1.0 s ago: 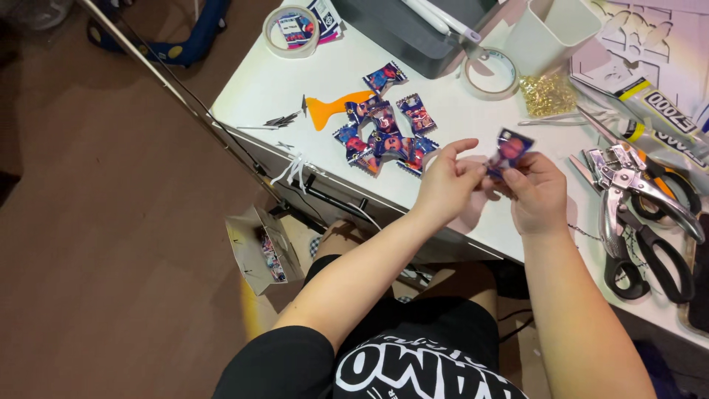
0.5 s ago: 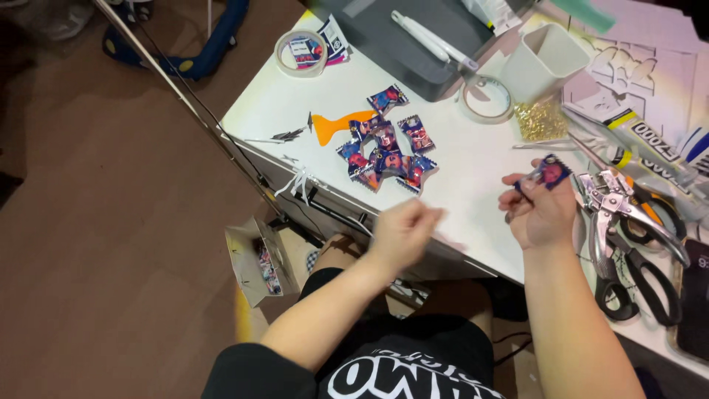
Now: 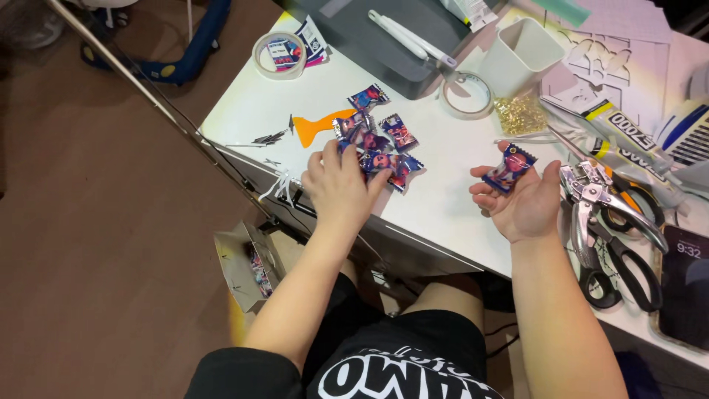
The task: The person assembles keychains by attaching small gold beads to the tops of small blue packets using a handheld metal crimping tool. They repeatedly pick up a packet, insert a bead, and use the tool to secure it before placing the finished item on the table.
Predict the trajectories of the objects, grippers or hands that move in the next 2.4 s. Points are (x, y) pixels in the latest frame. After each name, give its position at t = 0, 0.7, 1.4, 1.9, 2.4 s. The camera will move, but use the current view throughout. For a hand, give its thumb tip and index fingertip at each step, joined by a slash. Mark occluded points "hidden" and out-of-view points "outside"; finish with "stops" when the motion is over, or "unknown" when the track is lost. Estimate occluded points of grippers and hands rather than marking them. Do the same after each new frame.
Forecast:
small blue printed packet: (510, 168) (506, 169) (505, 171) (494, 179) (510, 179)
small blue printed packet: (404, 171) (404, 171) (408, 181) (470, 180) (482, 176)
left hand: (384, 172)/(351, 149) (397, 173)/(373, 150) (380, 173)/(395, 150) (461, 180)/(479, 179) (420, 185)/(437, 174)
right hand: (564, 164)/(500, 147) (557, 160)/(493, 150) (544, 162)/(491, 155) (499, 185)/(473, 170) (491, 194)/(485, 179)

